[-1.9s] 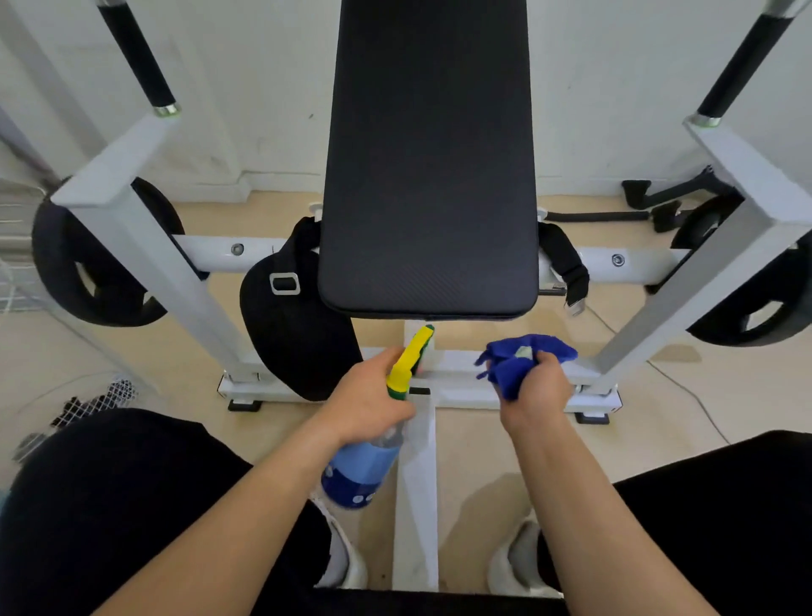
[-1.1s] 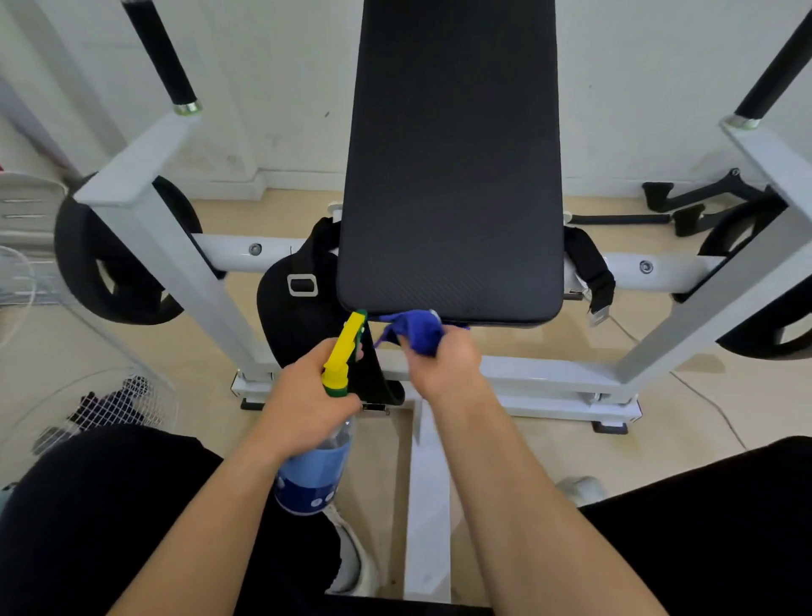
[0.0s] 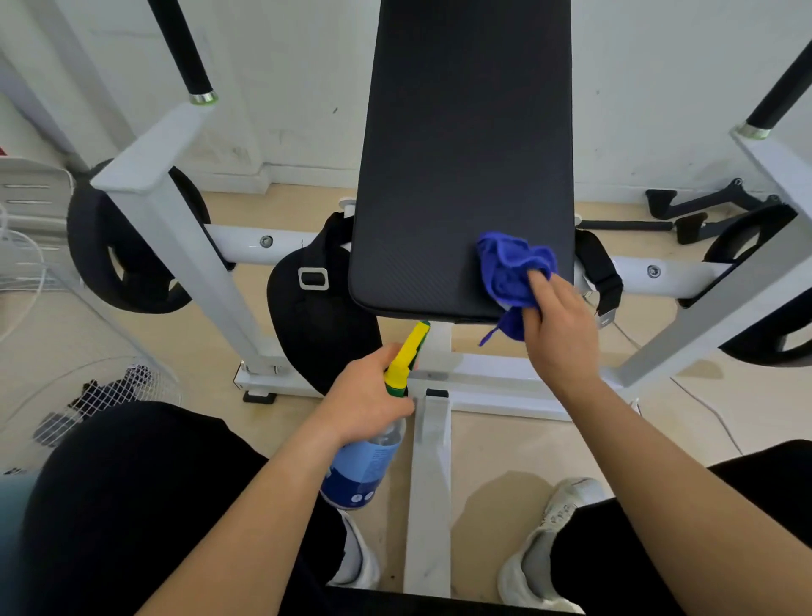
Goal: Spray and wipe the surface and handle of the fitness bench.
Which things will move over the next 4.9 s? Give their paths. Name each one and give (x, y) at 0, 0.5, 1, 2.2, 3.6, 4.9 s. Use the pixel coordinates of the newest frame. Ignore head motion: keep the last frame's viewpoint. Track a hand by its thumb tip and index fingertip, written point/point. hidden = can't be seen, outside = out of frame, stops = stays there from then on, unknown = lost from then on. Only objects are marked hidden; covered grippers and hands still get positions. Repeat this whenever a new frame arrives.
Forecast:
spray bottle with yellow nozzle and blue label: (370, 442) (302, 433) (295, 394) (251, 311) (234, 337) (224, 359)
blue cleaning cloth: (514, 276) (386, 288) (406, 319) (342, 238) (331, 288) (366, 303)
left hand: (412, 404)/(421, 374) (330, 381)/(329, 350) (315, 339)/(308, 315) (285, 277)/(293, 250) (267, 305)/(271, 287) (263, 334)/(286, 302)
right hand: (536, 301)/(531, 273) (413, 322)/(396, 305) (442, 330)/(433, 331) (334, 212)/(349, 206) (325, 270)/(347, 267) (362, 335)/(371, 341)

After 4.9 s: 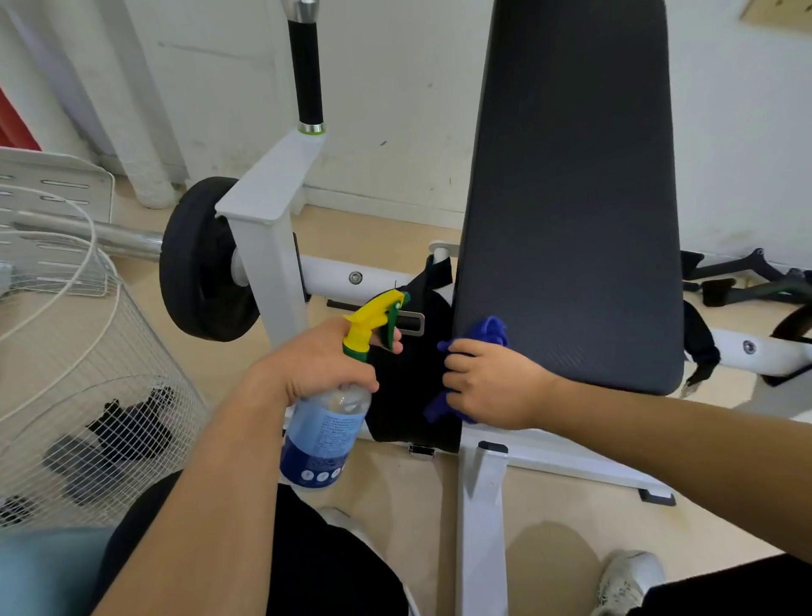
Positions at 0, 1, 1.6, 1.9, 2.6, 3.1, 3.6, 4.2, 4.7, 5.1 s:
spray bottle with yellow nozzle and blue label: (334, 409) (400, 311) (425, 116) (444, 49) (460, 29) (427, 25) (424, 41) (419, 85) (404, 96) (416, 120)
blue cleaning cloth: (469, 356) (517, 247) (515, 23) (538, 0) outside (469, 69) (472, 65) (481, 83) (454, 142) outside
left hand: (376, 385)/(402, 352) (442, 283)/(458, 247) (458, 103)/(470, 78) (467, 27)/(479, 21) (478, 8)/(484, 7) (444, 2)/(448, 7) (449, 21)/(456, 24) (435, 76)/(446, 65) (422, 88)/(437, 73) (441, 106)/(452, 98)
right hand: (467, 391)/(470, 396) (525, 224)/(525, 227) outside/(532, 3) outside outside (476, 63)/(487, 77) (484, 66)/(493, 60) (470, 95)/(484, 107) (466, 138)/(473, 147) outside

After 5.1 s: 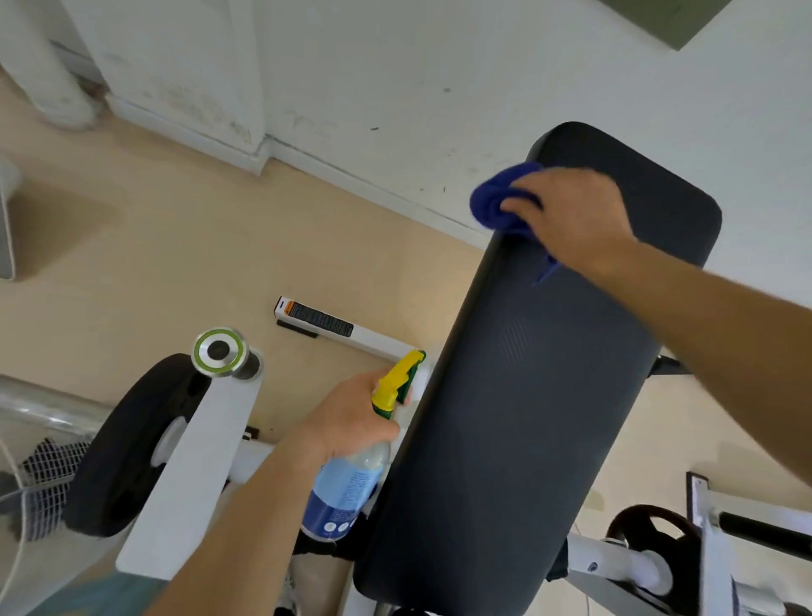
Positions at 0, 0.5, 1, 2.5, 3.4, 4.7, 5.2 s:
spray bottle with yellow nozzle and blue label: (353, 467) (317, 486) (283, 545) (292, 579) (621, 361) (568, 193) (683, 264)
blue cleaning cloth: (505, 203) (404, 445) (404, 443) (370, 519) (737, 382) (637, 180) (795, 249)
left hand: (390, 429)/(408, 406) (356, 453)/(374, 420) (325, 500)/(337, 482) (325, 533)/(346, 497) (648, 321)/(640, 286) (591, 169)/(605, 144) (725, 240)/(723, 227)
right hand: (508, 199)/(519, 207) (405, 483)/(412, 471) (397, 459)/(399, 460) (342, 545)/(354, 540) (775, 356)/(750, 375) (659, 149)/(638, 158) outside

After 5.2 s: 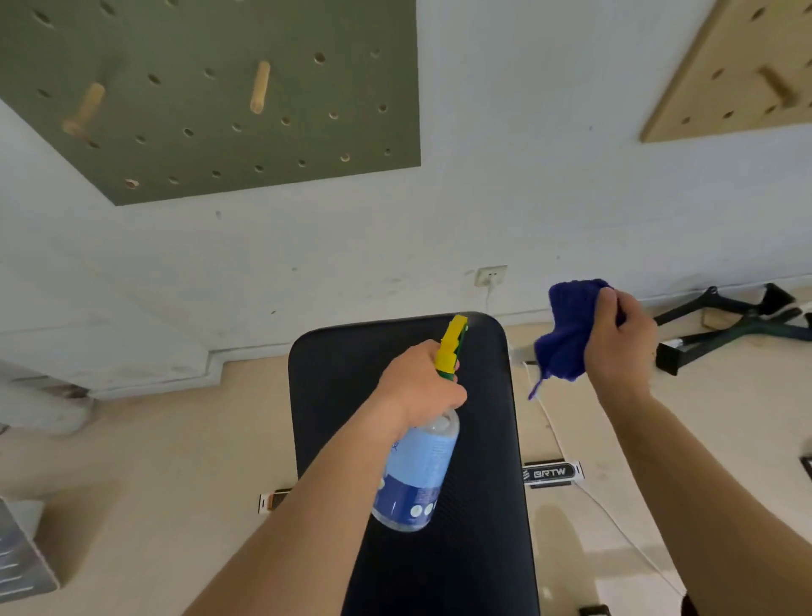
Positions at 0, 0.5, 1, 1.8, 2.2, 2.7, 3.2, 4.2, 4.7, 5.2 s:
spray bottle with yellow nozzle and blue label: (422, 445) (375, 459) (433, 489) (524, 572) (575, 548) (531, 595) outside outside outside outside
blue cleaning cloth: (571, 328) (445, 298) (526, 423) (606, 503) (631, 443) (535, 434) (535, 498) (542, 537) outside (545, 560)
left hand: (455, 395)/(458, 374) (407, 407)/(411, 376) (465, 439)/(468, 407) (544, 508)/(542, 477) (584, 481)/(569, 460) (533, 517)/(528, 496) (537, 566)/(530, 541) (518, 593)/(506, 561) outside outside
right hand: (610, 293)/(587, 303) (442, 311)/(433, 305) (516, 439)/(523, 409) (607, 485)/(614, 456) (643, 415)/(630, 415) (521, 461)/(530, 420) (520, 530)/(532, 484) (539, 547)/(541, 504) outside (537, 601)/(543, 550)

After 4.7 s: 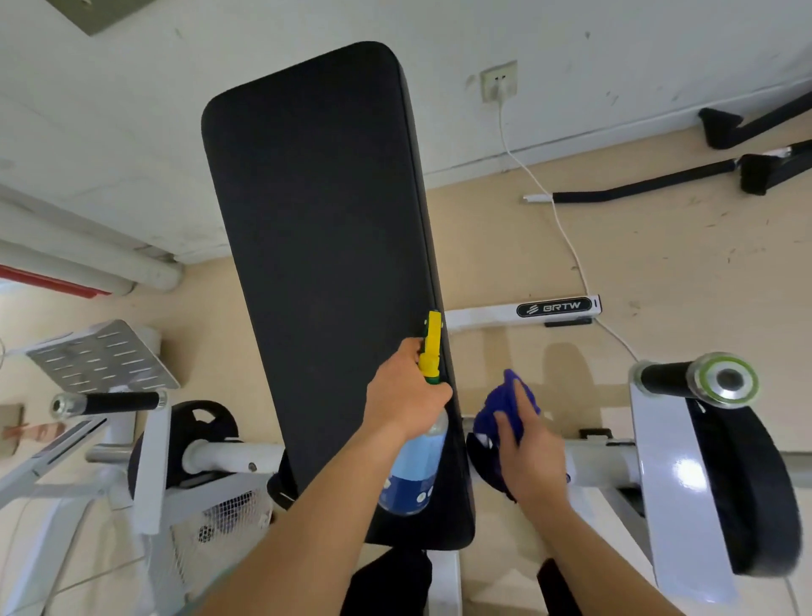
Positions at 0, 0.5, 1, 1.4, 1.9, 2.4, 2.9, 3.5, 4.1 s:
spray bottle with yellow nozzle and blue label: (417, 434) (386, 456) (386, 429) (410, 501) (405, 520) (392, 525) (437, 611) (386, 524) (452, 530)
blue cleaning cloth: (505, 414) (447, 311) (452, 331) (510, 417) (455, 371) (446, 369) (533, 491) (478, 576) (503, 562)
left hand: (444, 381)/(436, 356) (407, 404)/(400, 378) (409, 380)/(403, 353) (443, 455)/(438, 419) (421, 466)/(411, 439) (415, 467)/(401, 440) (471, 553)/(459, 521) (410, 475)/(404, 447) (477, 492)/(489, 447)
right hand: (500, 413)/(516, 377) (432, 343)/(447, 304) (429, 366)/(438, 327) (504, 434)/(504, 399) (440, 408)/(443, 369) (440, 403)/(432, 370) (531, 513)/(530, 474) (474, 587)/(483, 541) (513, 559)/(511, 525)

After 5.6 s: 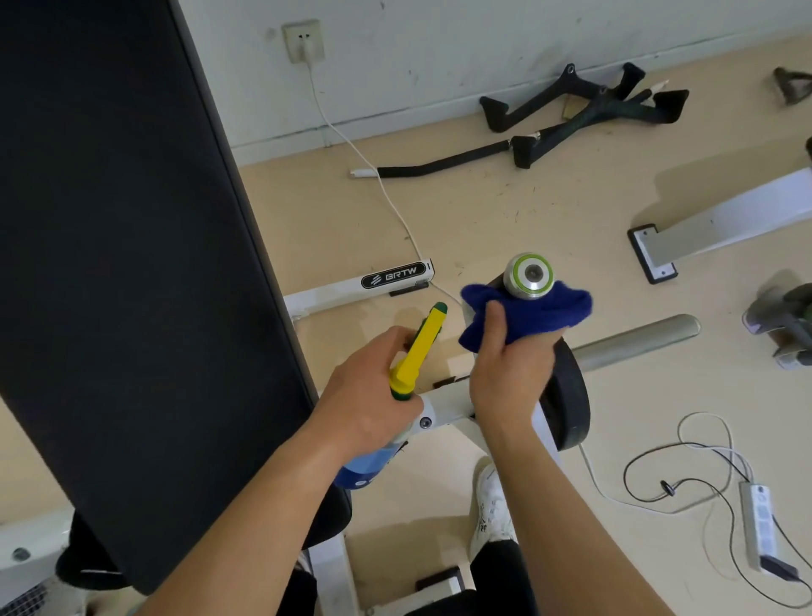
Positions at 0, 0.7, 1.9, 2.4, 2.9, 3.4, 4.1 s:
spray bottle with yellow nozzle and blue label: (381, 425) (398, 405) (343, 395) (329, 417) (346, 414) (361, 406) (378, 418)
blue cleaning cloth: (525, 314) (498, 259) (483, 330) (503, 308) (487, 322) (499, 315) (497, 296)
left hand: (415, 389)/(429, 352) (431, 368)/(442, 315) (375, 356)/(391, 313) (362, 384)/(381, 337) (378, 375)/(391, 324) (391, 368)/(403, 319) (408, 377)/(420, 330)
right hand: (497, 302)/(523, 302) (516, 213)/(505, 232) (497, 326)/(493, 309) (495, 299)/(485, 279) (493, 327)/(503, 293) (498, 319)/(521, 291) (514, 282)/(500, 271)

